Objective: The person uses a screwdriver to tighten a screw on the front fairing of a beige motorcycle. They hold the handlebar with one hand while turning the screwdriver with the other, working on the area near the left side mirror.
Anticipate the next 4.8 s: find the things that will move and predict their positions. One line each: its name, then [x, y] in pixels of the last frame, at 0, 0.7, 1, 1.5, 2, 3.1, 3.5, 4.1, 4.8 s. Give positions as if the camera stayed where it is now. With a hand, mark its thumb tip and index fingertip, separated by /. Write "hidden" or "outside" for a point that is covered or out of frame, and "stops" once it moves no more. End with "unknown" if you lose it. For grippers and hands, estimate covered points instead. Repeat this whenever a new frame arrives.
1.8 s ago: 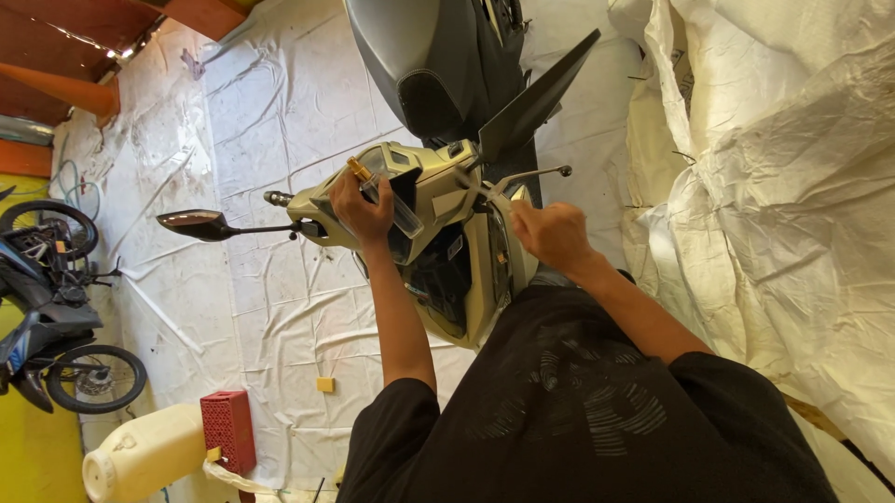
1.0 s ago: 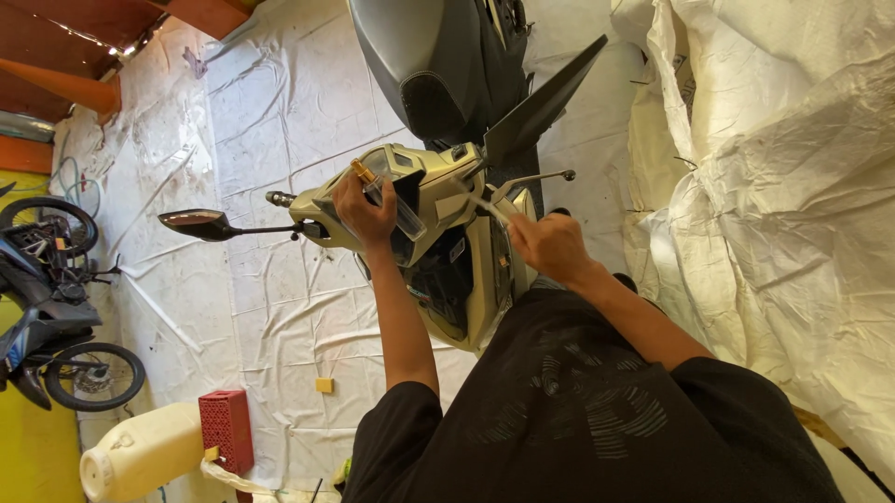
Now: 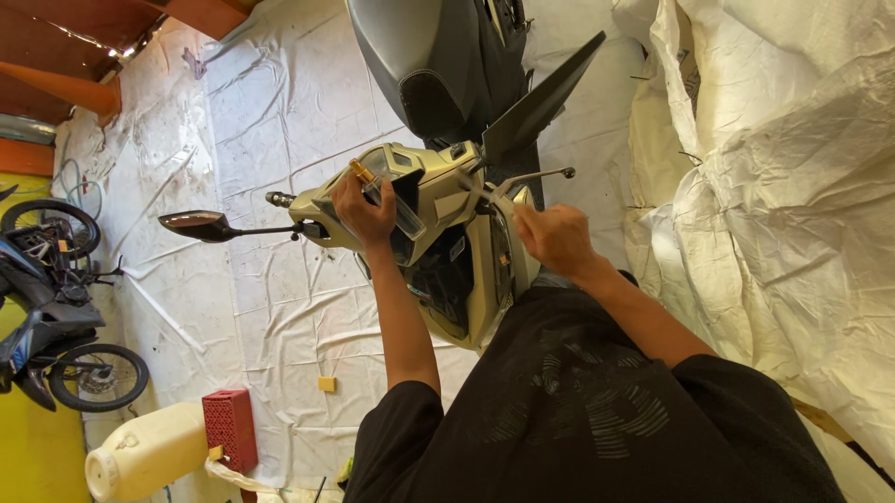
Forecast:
clear spray bottle with gold nozzle: [387, 198] [388, 198] [389, 198] [388, 199] [390, 197] [395, 198] [387, 194] [396, 200] [475, 478]
slim toothbrush-like tool: [501, 201] [505, 193] [506, 200] [498, 203] [511, 195] [510, 206] [490, 211] [505, 213] [536, 185]
left hand: [393, 177]/[370, 182] [395, 177]/[371, 182] [394, 175]/[371, 182] [394, 175]/[372, 183] [396, 176]/[373, 182] [402, 177]/[379, 181] [391, 174]/[369, 180] [387, 180]/[385, 180] [451, 469]/[456, 466]
right hand: [518, 217]/[519, 215] [527, 208]/[529, 208] [523, 213]/[524, 211] [521, 217]/[520, 213] [526, 213]/[534, 212] [522, 222]/[535, 230] [514, 226]/[522, 233] [533, 231]/[537, 232] [549, 204]/[553, 206]

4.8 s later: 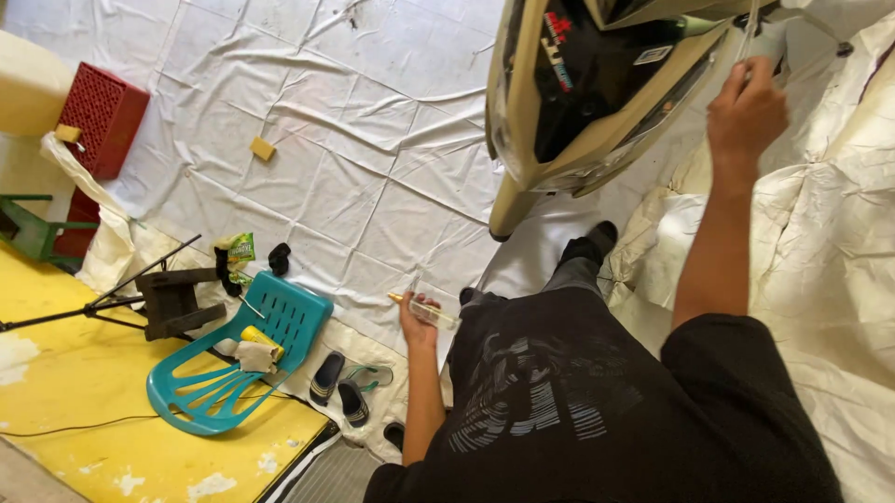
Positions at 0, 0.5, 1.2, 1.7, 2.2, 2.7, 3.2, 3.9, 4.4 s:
clear spray bottle with gold nozzle: [424, 310] [406, 224] [427, 19] outside outside outside outside outside outside
slim toothbrush-like tool: [751, 31] [591, 82] outside outside outside outside outside outside outside
left hand: [406, 292]/[410, 292] [420, 219]/[380, 203] outside outside outside outside outside outside outside
right hand: [745, 60]/[739, 68] [588, 120]/[582, 124] [524, 10]/[520, 12] [479, 7]/[474, 10] [464, 3]/[459, 6] [466, 6]/[461, 10] outside outside outside

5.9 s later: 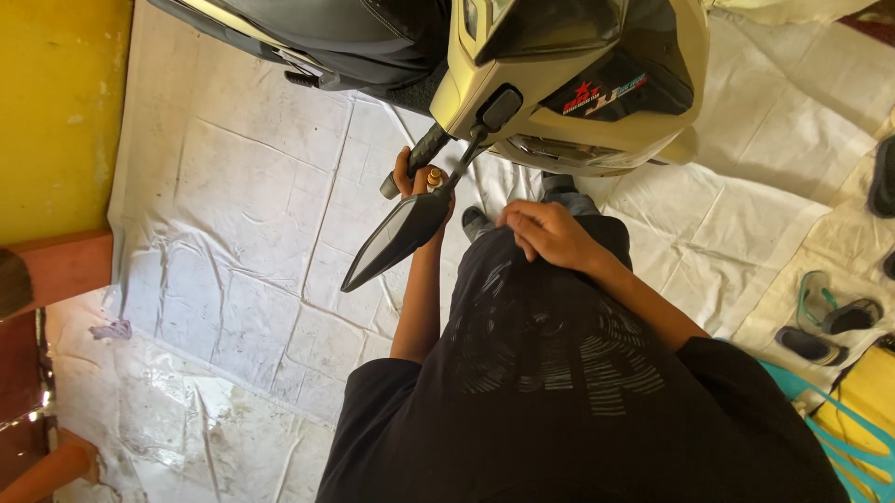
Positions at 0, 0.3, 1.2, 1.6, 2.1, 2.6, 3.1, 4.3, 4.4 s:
slim toothbrush-like tool: [480, 193] [471, 193] [478, 176] [499, 173] [478, 176] [499, 163] [498, 175] [465, 199] [494, 172]
right hand: [512, 218]/[501, 229] [511, 212]/[502, 225] [514, 208]/[502, 223] [516, 195]/[506, 211] [510, 210]/[507, 231] [521, 196]/[513, 213] [512, 209]/[507, 225] [497, 227]/[494, 246] [514, 204]/[504, 220]

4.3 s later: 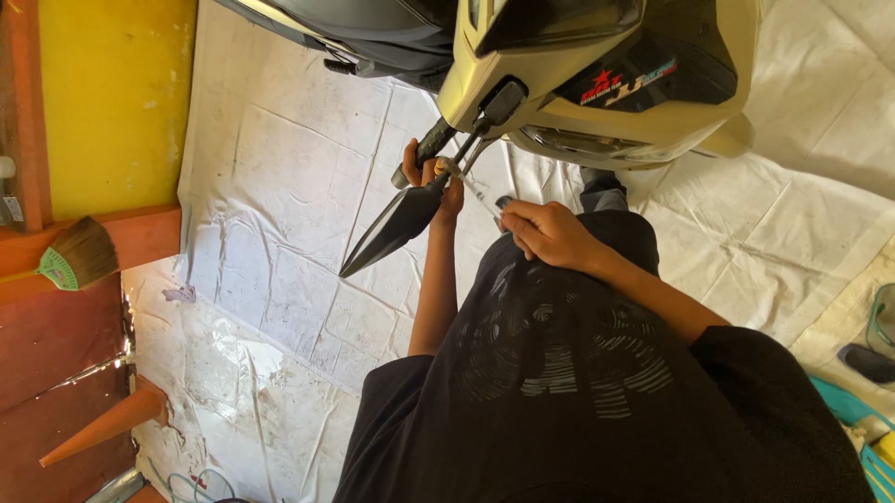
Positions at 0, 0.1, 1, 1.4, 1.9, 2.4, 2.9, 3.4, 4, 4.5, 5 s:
slim toothbrush-like tool: [474, 190] [504, 159] [491, 163] [504, 139] [490, 160] [492, 157] [498, 138] [475, 175] [484, 170] [495, 137] [478, 169]
right hand: [508, 217]/[506, 236] [526, 192]/[517, 207] [514, 196]/[506, 210] [527, 178]/[514, 191] [514, 189]/[506, 204] [520, 185]/[509, 200] [524, 175]/[514, 191] [505, 199]/[502, 217] [514, 197]/[506, 210] [520, 174]/[510, 188] [511, 197]/[503, 214]

